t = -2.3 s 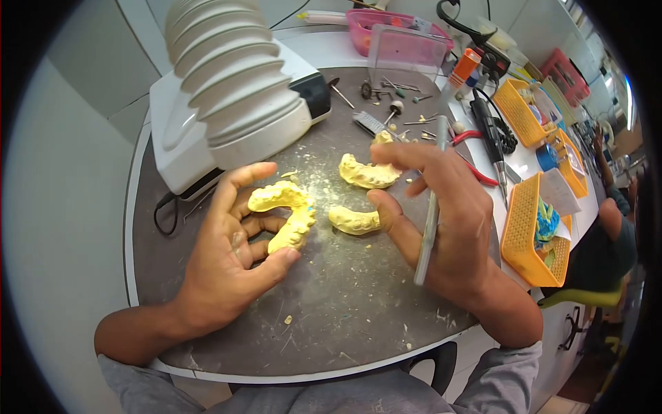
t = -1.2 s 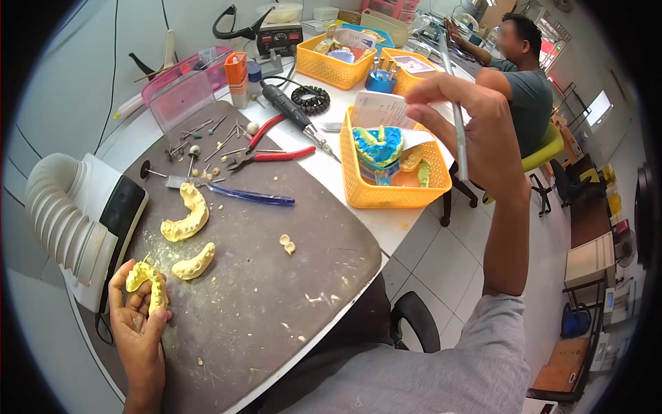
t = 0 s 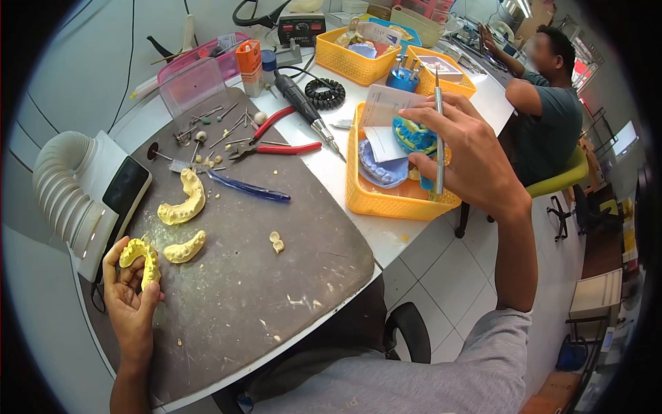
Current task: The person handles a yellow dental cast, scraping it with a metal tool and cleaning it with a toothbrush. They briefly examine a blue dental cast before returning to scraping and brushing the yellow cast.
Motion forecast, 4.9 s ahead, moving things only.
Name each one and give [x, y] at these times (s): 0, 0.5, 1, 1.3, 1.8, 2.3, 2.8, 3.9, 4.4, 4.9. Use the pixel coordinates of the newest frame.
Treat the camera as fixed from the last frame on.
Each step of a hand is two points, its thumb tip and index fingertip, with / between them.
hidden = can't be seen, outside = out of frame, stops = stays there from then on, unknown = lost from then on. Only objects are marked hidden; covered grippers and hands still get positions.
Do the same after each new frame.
yellow horseshoe dental cast with a blue speck: [146, 256] [148, 256] [150, 256] [152, 257] [152, 258] [153, 260] [154, 259] [156, 277] [166, 292] [207, 325]
metal scalpel: [440, 132] [410, 141] [388, 145] [413, 112] [411, 81] [426, 48] [439, 71] [252, 247] [278, 270] [265, 274]
blue dental cast: [380, 166] [380, 166] [382, 171] [377, 147] [382, 105] [375, 70] [384, 108] [231, 277] [234, 275] [217, 271]
teal and yellow dental impression: [416, 135] [421, 160] stops
left hand: [155, 280]/[124, 236] [156, 277]/[124, 236] [158, 280]/[127, 236] [159, 285]/[131, 237] [160, 285]/[130, 237] [162, 288]/[132, 237] [163, 289]/[136, 240] [167, 310]/[144, 255] [176, 326]/[150, 268] [215, 357]/[189, 313]
right hand: [415, 155]/[412, 111] [398, 157]/[390, 144] [388, 157]/[377, 141] [387, 135]/[394, 123] [394, 96]/[383, 67] [401, 54]/[397, 43] [405, 78]/[409, 71] [239, 265]/[232, 245] [261, 291]/[245, 266] [242, 296]/[230, 264]

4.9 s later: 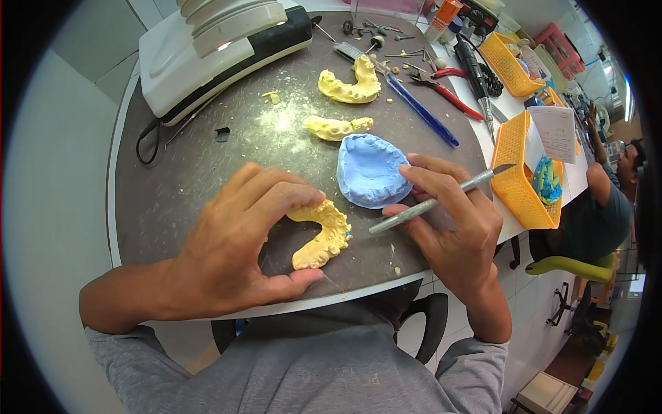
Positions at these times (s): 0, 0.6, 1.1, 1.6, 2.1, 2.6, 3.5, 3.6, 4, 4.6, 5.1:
metal scalpel: [442, 199] [475, 274] [474, 257] [449, 260] [430, 272] [391, 296] [394, 300] [393, 300] [407, 298] [382, 299] [379, 296]
left hand: [305, 270]/[321, 202] [308, 268]/[320, 189] [312, 267]/[323, 190] [318, 274]/[320, 189] [317, 270]/[320, 189] [316, 270]/[319, 189] [318, 274]/[323, 188] [318, 274]/[323, 188] [318, 272]/[327, 184] stops
right hand: [387, 210]/[408, 170] [501, 338]/[484, 240] [451, 262]/[460, 218] [419, 243]/[435, 227] [401, 259]/[416, 244] [355, 285]/[362, 271] [358, 285]/[359, 269] [358, 286]/[360, 270] [365, 283]/[377, 271] [342, 280]/[364, 275] [340, 281]/[360, 271]

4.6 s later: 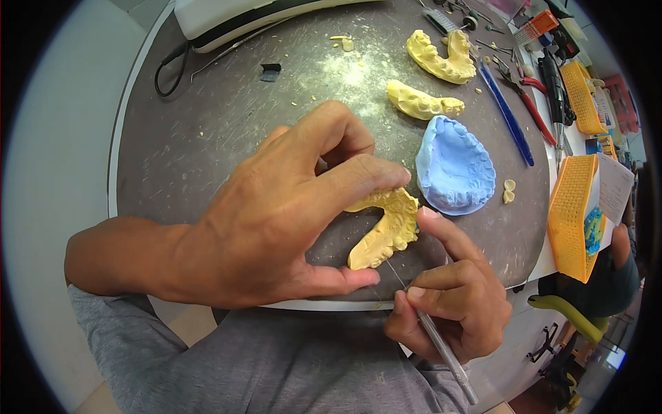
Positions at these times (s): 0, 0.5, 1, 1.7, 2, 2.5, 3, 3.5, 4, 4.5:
metal scalpel: [429, 328] [427, 324] [427, 329] [429, 327] [424, 327] [417, 328] stops
left hand: [366, 276]/[406, 177] [362, 271]/[408, 176] [360, 272]/[407, 176] [362, 270]/[404, 174] [360, 268]/[405, 174] [360, 271]/[397, 171] [352, 266]/[387, 166] stops
right hand: [387, 292]/[417, 294] [383, 292]/[415, 291] [385, 293]/[416, 289] [384, 296]/[412, 293] [379, 293]/[406, 285] [374, 291]/[402, 289] stops

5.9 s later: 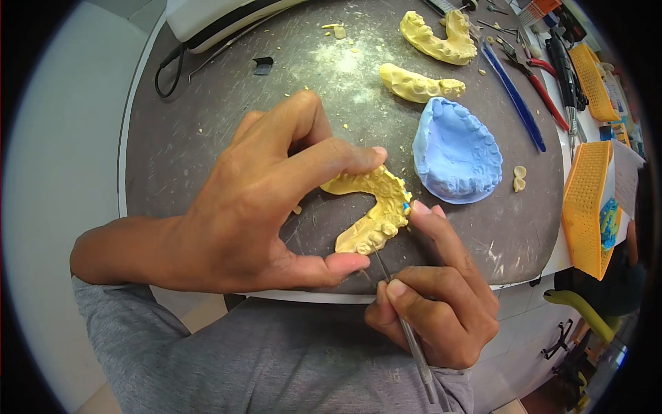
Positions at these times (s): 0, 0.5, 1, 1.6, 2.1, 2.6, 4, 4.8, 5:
metal scalpel: [407, 325] [419, 326] [416, 328] [420, 325] [413, 329] [407, 327] [432, 321] [401, 321] [402, 319]
right hand: [373, 281]/[398, 288] [381, 288]/[410, 291] [376, 284]/[401, 288] [379, 283]/[409, 287] [369, 294]/[396, 284] [369, 290]/[390, 279] [384, 292]/[414, 287] [364, 276]/[385, 274] [363, 278]/[383, 279]

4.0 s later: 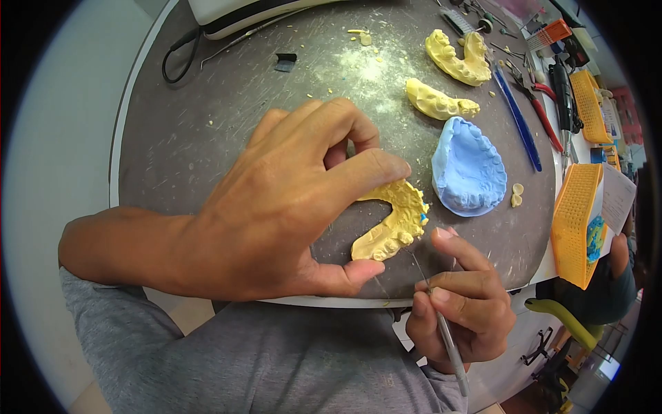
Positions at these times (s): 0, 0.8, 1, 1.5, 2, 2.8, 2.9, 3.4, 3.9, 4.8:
yellow horseshoe dental cast with a blue speck: [404, 214] [395, 210] [393, 210] [389, 209] [387, 201] [389, 208] [389, 209] [390, 208] [386, 203] [386, 201]
metal scalpel: [442, 323] [412, 324] [413, 322] [409, 319] [437, 323] [410, 324] stops
left hand: [359, 262]/[404, 170] [355, 255]/[407, 161] [360, 258]/[409, 159] [360, 259]/[398, 155] [352, 247]/[393, 150] [348, 249]/[401, 154] [346, 249]/[398, 155] [354, 254]/[391, 154] [354, 256]/[384, 151] [346, 254]/[384, 151]
right hand: [394, 297]/[428, 291] [375, 281]/[399, 280] [374, 283]/[397, 285] [377, 281]/[396, 279] [397, 288]/[427, 286] [380, 278]/[399, 281] [377, 281]/[398, 282] [374, 280]/[396, 277] [375, 278]/[398, 280] [375, 273]/[395, 281]

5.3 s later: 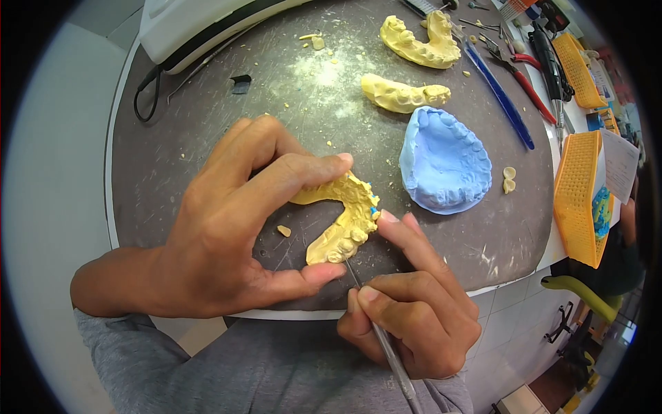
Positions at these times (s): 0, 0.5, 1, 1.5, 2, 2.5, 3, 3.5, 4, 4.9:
metal scalpel: [383, 333] [380, 331] [380, 330] [379, 331] [382, 332] [383, 332] [391, 332] [393, 339] [389, 335] [541, 339]
left hand: [330, 271]/[344, 157] [334, 270]/[340, 158] [332, 272]/[342, 156] [330, 273]/[339, 156] [328, 267]/[339, 158] [329, 270]/[340, 157] [328, 269]/[342, 158] [324, 262]/[351, 159] [326, 257]/[351, 157] [326, 252]/[356, 144]
right hand: [345, 288]/[366, 296] [349, 289]/[366, 289] [347, 290]/[366, 292] [347, 291]/[368, 293] [349, 289]/[368, 294] [350, 290]/[369, 295] [357, 291]/[377, 295] [362, 298]/[379, 300] [350, 283]/[372, 290] [514, 270]/[532, 242]

